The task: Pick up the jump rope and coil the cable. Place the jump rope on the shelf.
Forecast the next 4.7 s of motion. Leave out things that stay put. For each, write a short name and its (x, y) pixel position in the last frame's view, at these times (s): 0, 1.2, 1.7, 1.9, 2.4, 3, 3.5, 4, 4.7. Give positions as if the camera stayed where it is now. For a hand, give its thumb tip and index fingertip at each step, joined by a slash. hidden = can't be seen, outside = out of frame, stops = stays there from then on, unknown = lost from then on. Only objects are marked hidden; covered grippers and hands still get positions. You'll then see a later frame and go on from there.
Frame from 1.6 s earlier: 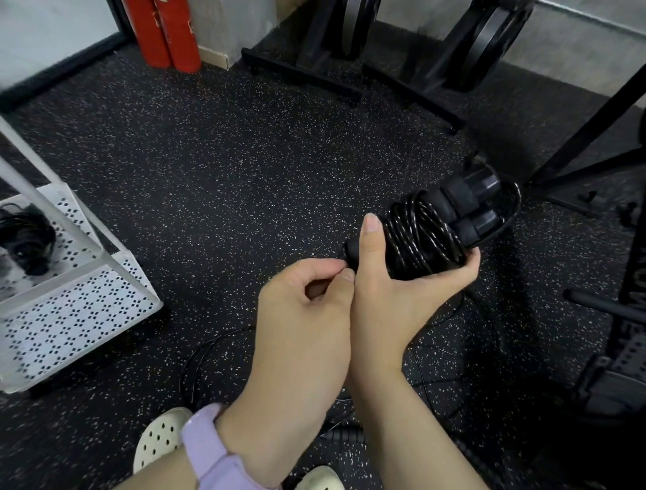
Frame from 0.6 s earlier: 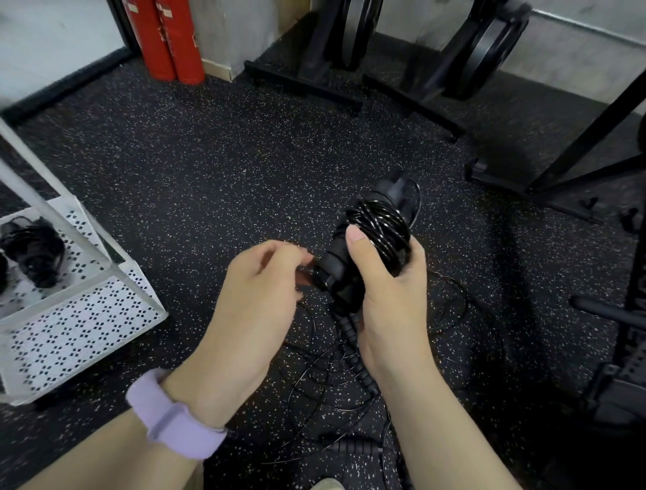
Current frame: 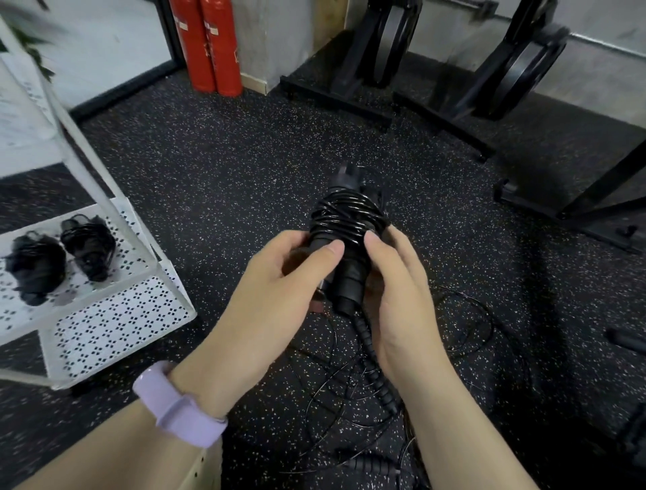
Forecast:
black jump rope: (348, 230) outside outside outside outside outside stops
black jump rope: (328, 384) (328, 384) (328, 384) (328, 384) (328, 384) (328, 384) (328, 384) (328, 384) (286, 333)
left hand: (340, 243)/(344, 242) outside outside outside outside (9, 273)/(1, 291) (247, 297)/(226, 312) (239, 369)/(233, 351) (254, 354)/(243, 359)
right hand: (360, 237)/(360, 219) outside/(6, 226) outside outside/(3, 269) (57, 287)/(71, 270) (106, 280)/(109, 268) (304, 292)/(302, 284) (333, 332)/(325, 322) (307, 325)/(301, 316)

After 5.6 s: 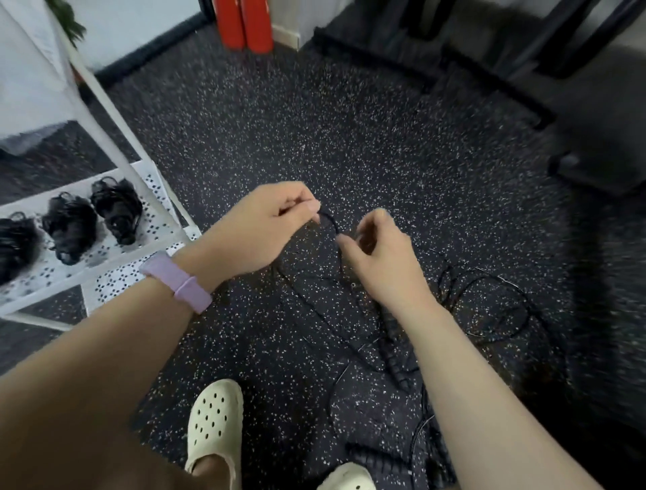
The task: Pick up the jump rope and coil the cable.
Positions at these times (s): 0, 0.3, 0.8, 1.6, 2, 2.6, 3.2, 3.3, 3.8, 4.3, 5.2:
black jump rope: (328, 278) (329, 255) (316, 231) (341, 214) (376, 208) (410, 199) (353, 250) (365, 252) (411, 259) (376, 261) (430, 258)
left hand: (317, 203)/(324, 222) (307, 177)/(333, 176) (265, 149)/(294, 150) (367, 173)/(372, 182) (404, 136)/(404, 141) (332, 177)/(363, 152) (317, 168)/(341, 109) (343, 193)/(361, 142) (402, 279)/(394, 293) (378, 129)/(395, 154) (425, 262)/(432, 267)
right hand: (339, 235)/(353, 231) (327, 248)/(323, 245) (340, 183)/(322, 214) (423, 157)/(361, 186) (413, 216)/(397, 210) (460, 190)/(443, 192) (345, 242)/(340, 277) (365, 221)/(352, 258) (457, 178)/(423, 201) (387, 276)/(377, 280) (507, 177)/(483, 190)

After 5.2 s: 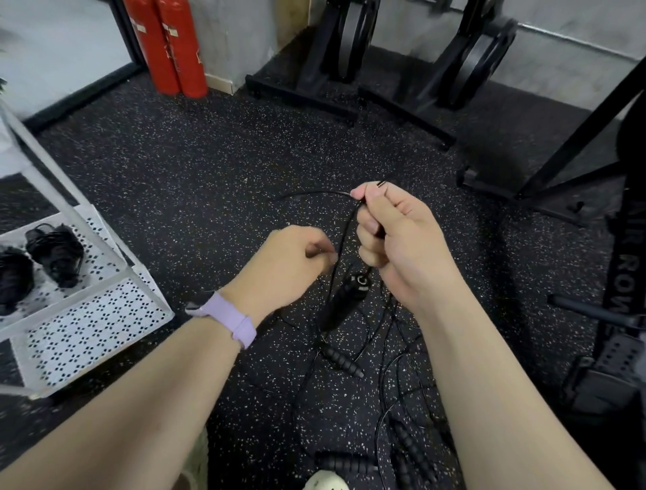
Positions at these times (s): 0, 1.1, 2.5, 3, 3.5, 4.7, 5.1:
black jump rope: (348, 258) (320, 261) (312, 274) (308, 264) (335, 248) (332, 243) (332, 255)
left hand: (336, 258)/(340, 260) (305, 255)/(303, 262) (306, 197)/(313, 220) (290, 194)/(296, 206) (311, 228)/(297, 219) (317, 234)/(301, 201) (321, 206)/(325, 229)
right hand: (370, 189)/(354, 199) (324, 208)/(313, 224) (316, 218)/(318, 249) (326, 205)/(324, 228) (351, 192)/(343, 201) (347, 182)/(331, 197) (346, 201)/(341, 229)

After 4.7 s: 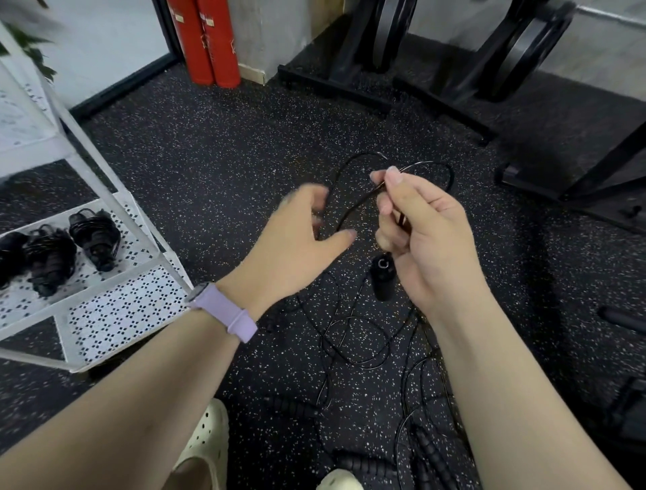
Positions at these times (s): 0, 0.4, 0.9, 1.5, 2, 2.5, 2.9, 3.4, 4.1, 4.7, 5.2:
black jump rope: (371, 242) (369, 255) (347, 262) (380, 260) (335, 275) (362, 246) (342, 263) (330, 274) (344, 257) (367, 227) (432, 229)
left hand: (353, 232)/(337, 196) (360, 203)/(363, 227) (329, 187)/(346, 171) (333, 223)/(317, 250) (329, 178)/(351, 169) (348, 234)/(340, 224) (340, 194)/(343, 225) (329, 194)/(337, 197) (364, 221)/(360, 254) (349, 208)/(376, 240) (354, 314)/(343, 319)
right hand: (391, 178)/(373, 193) (388, 198)/(379, 228) (355, 218)/(356, 246) (431, 181)/(418, 181) (325, 242)/(321, 259) (380, 186)/(354, 206) (350, 217)/(351, 220) (351, 211)/(339, 231) (386, 186)/(377, 177) (332, 217)/(347, 231) (437, 173)/(444, 197)

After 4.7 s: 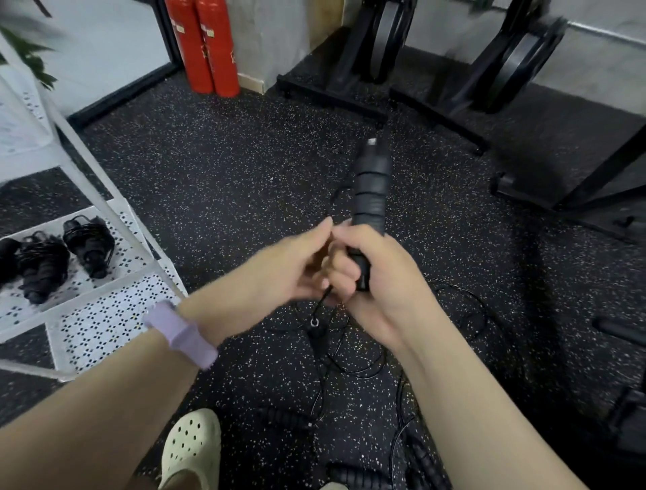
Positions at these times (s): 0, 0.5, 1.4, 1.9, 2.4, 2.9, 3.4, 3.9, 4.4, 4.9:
black jump rope: (358, 237) (423, 239) (331, 263) (315, 261) (331, 251) (333, 275) (330, 252) (357, 232) (293, 300) (289, 298)
left hand: (341, 218)/(368, 250) (347, 324)/(336, 328) (313, 199)/(329, 212) (345, 208)/(326, 213) (291, 169)/(301, 225) (287, 202)/(293, 235) (300, 249)/(307, 256) (261, 239)/(241, 284) (265, 232)/(245, 255) (296, 257)/(283, 285)
right hand: (324, 228)/(338, 241) (428, 185)/(434, 208) (316, 267)/(303, 255) (289, 299)/(287, 293) (312, 295)/(298, 284) (300, 328)/(280, 315) (310, 272)/(295, 258) (327, 255)/(330, 237) (308, 339)/(304, 325) (307, 329)/(284, 304)

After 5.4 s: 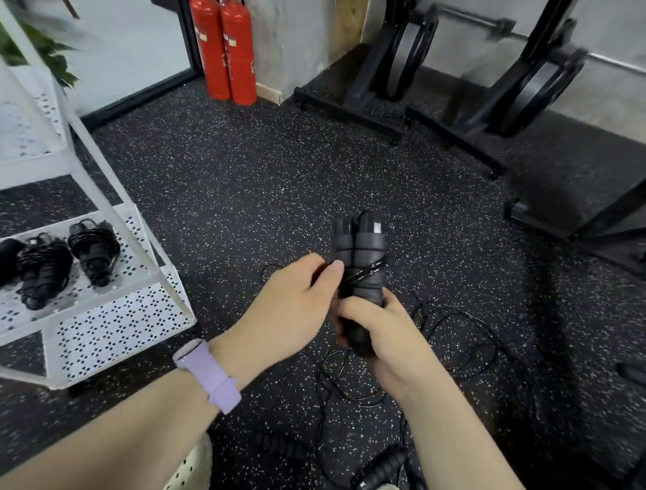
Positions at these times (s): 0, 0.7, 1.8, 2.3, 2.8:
black jump rope: (359, 275) (345, 281) (409, 265) (291, 360) (336, 299)
left hand: (336, 258)/(325, 291) (353, 274)/(330, 305) (292, 252)/(273, 295) (309, 280)/(267, 302) (307, 305)/(311, 313)
right hand: (329, 310)/(334, 304) (320, 322)/(319, 298) (377, 293)/(392, 267) (322, 409)/(288, 338) (330, 352)/(325, 269)

